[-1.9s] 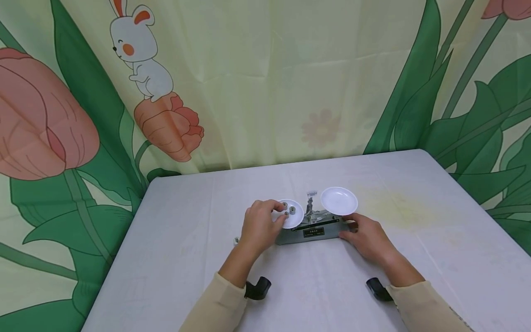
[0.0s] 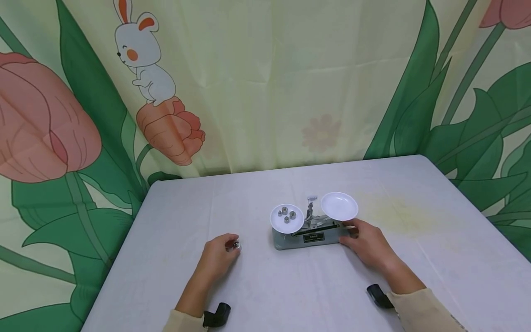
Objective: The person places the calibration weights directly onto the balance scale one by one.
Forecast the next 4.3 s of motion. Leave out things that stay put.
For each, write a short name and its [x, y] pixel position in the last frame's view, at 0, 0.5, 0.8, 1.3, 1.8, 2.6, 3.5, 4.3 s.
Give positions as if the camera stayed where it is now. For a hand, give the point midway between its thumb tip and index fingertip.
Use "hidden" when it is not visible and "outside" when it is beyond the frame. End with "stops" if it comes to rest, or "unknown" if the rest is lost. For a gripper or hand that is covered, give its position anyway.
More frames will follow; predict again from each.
large silver calibration weight: [236, 245] [236, 245] [236, 244] [238, 240] [243, 236] [269, 214] [311, 194] [334, 194]
left hand: [241, 246] [241, 248] [241, 247] [243, 243] [247, 236] [274, 215] [316, 194] [340, 196]

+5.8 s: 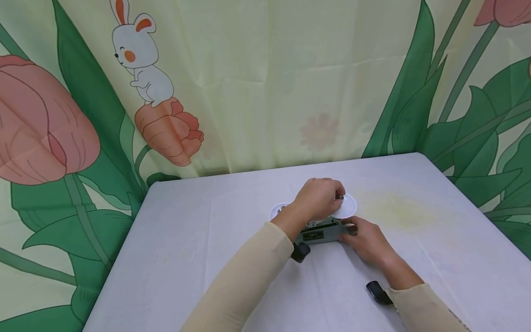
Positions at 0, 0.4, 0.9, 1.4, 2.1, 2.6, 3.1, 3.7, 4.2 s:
left hand: [346, 198] [345, 199] [344, 199] [344, 200] [344, 200] [345, 199] [340, 189] [316, 193] [297, 211]

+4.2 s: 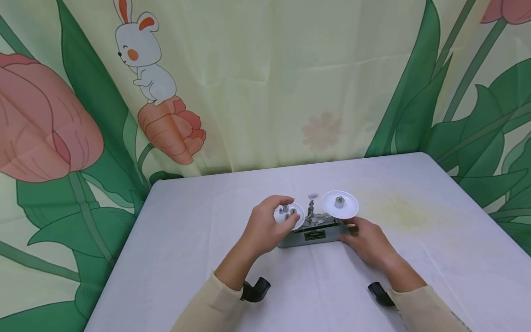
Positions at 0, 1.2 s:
left hand: [298, 210] [252, 242]
right hand: [345, 229] [349, 249]

